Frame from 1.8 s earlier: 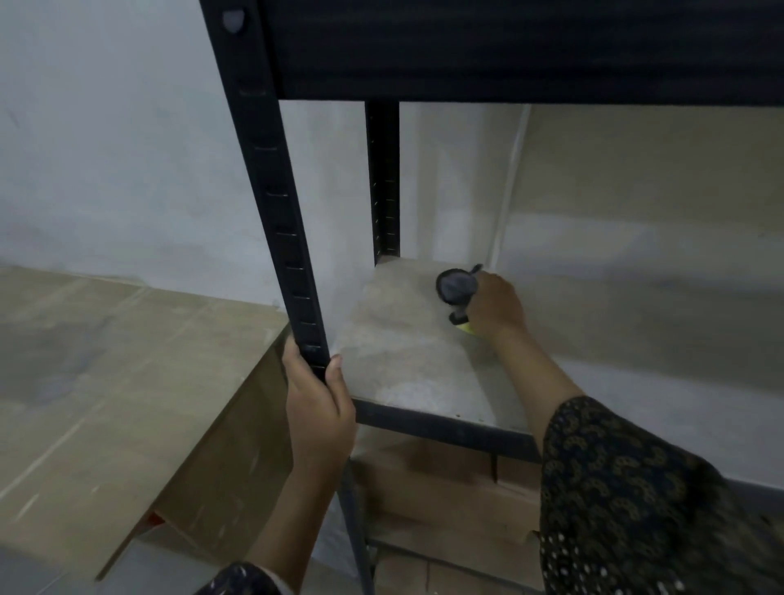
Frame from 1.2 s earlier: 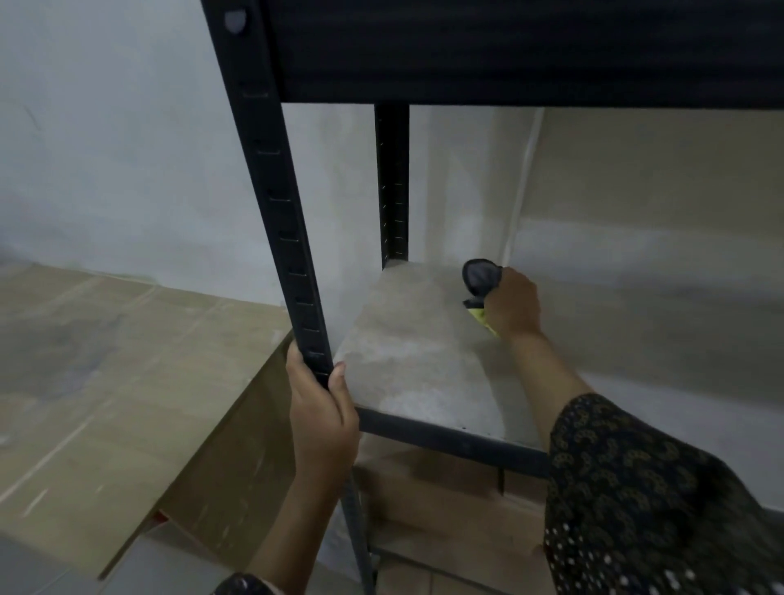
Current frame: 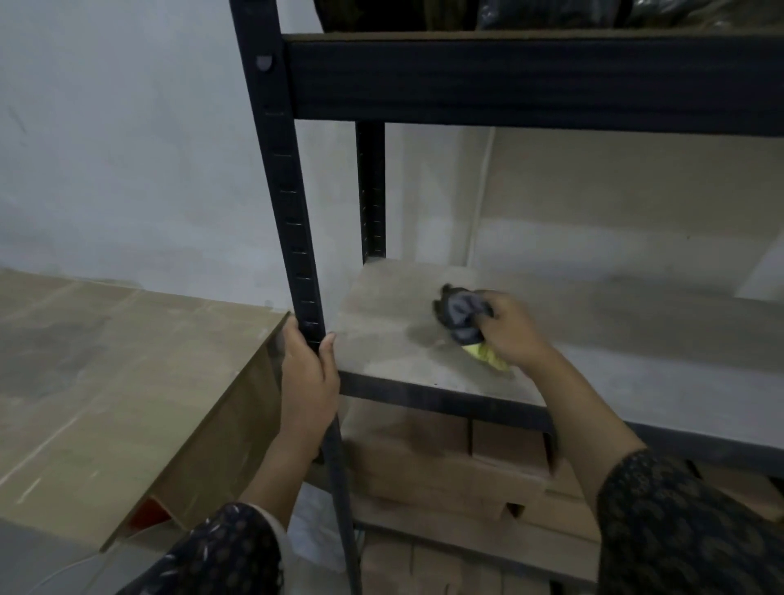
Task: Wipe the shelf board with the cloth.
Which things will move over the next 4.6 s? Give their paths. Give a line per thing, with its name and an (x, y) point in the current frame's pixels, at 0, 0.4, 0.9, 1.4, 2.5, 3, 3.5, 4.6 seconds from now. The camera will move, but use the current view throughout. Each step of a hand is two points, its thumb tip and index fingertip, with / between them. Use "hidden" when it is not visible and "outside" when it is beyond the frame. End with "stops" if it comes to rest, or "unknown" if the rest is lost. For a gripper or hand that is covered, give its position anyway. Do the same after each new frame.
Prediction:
yellow and grey cloth: (467, 323) (413, 382) (548, 354) (554, 361) (397, 391) (550, 359) (462, 395) outside
left hand: (331, 332)/(314, 320) (327, 332)/(312, 322) (329, 332)/(313, 319) (332, 335)/(314, 318) (329, 334)/(308, 318) (332, 333)/(313, 316) (355, 369)/(321, 341) (638, 366)/(638, 356)
right hand: (481, 318)/(461, 317) (428, 369)/(417, 373) (569, 361)/(562, 369) (581, 358)/(566, 363) (416, 385)/(404, 383) (573, 370)/(573, 368) (476, 380)/(465, 393) outside

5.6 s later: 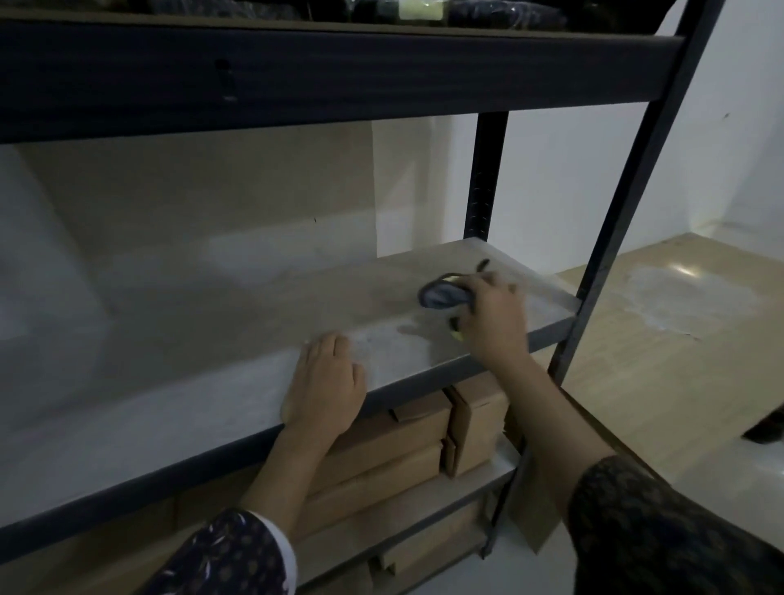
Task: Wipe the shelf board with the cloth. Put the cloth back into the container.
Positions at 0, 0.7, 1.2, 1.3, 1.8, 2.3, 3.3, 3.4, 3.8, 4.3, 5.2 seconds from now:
yellow and grey cloth: (451, 296) (535, 304) (428, 312) (427, 304) (488, 264) (547, 279) (499, 330) (468, 349) (514, 397) (552, 406) (678, 413)
left hand: (349, 358)/(346, 340) (341, 357)/(340, 331) (358, 345)/(356, 334) (363, 334)/(360, 322) (370, 326)/(359, 304) (380, 332)/(368, 317) (388, 342)/(390, 342) (383, 342)/(384, 342) (458, 364)/(465, 379) (587, 400)/(548, 377) (707, 375)/(626, 384)
right hand: (458, 311)/(457, 281) (505, 322)/(505, 309) (386, 328)/(378, 313) (380, 318)/(373, 307) (463, 269)/(457, 260) (539, 296)/(537, 289) (491, 354)/(484, 340) (466, 362)/(458, 347) (507, 394)/(524, 330) (576, 416)/(578, 335) (695, 384)/(675, 362)

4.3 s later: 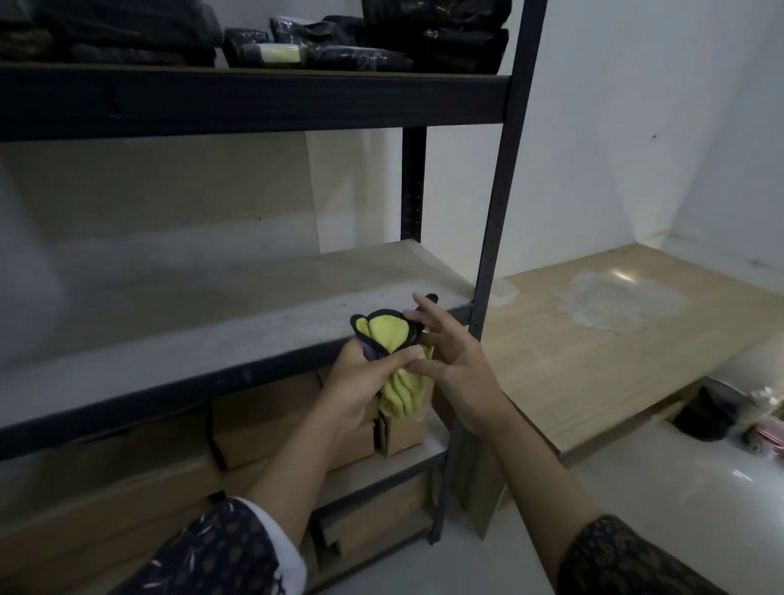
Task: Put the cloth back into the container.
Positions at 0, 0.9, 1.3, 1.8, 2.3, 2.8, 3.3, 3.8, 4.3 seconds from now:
yellow and grey cloth: (396, 356) (499, 364) (513, 366) (516, 371) (541, 372) (550, 307) (539, 283) (516, 269) (488, 288)
left hand: (420, 350)/(405, 338) (499, 327)/(474, 346) (493, 372)/(464, 363) (503, 351)/(487, 343) (534, 374)/(518, 360) (557, 296)/(554, 309) (534, 283)/(520, 274) (491, 284)/(490, 284) (489, 297)/(475, 286)
right hand: (410, 362)/(412, 299) (516, 342)/(501, 325) (541, 327)/(524, 311) (537, 348)/(529, 321) (556, 368)/(547, 350) (564, 330)/(566, 313) (545, 286)/(541, 266) (524, 275)/(514, 258) (494, 294)/(485, 279)

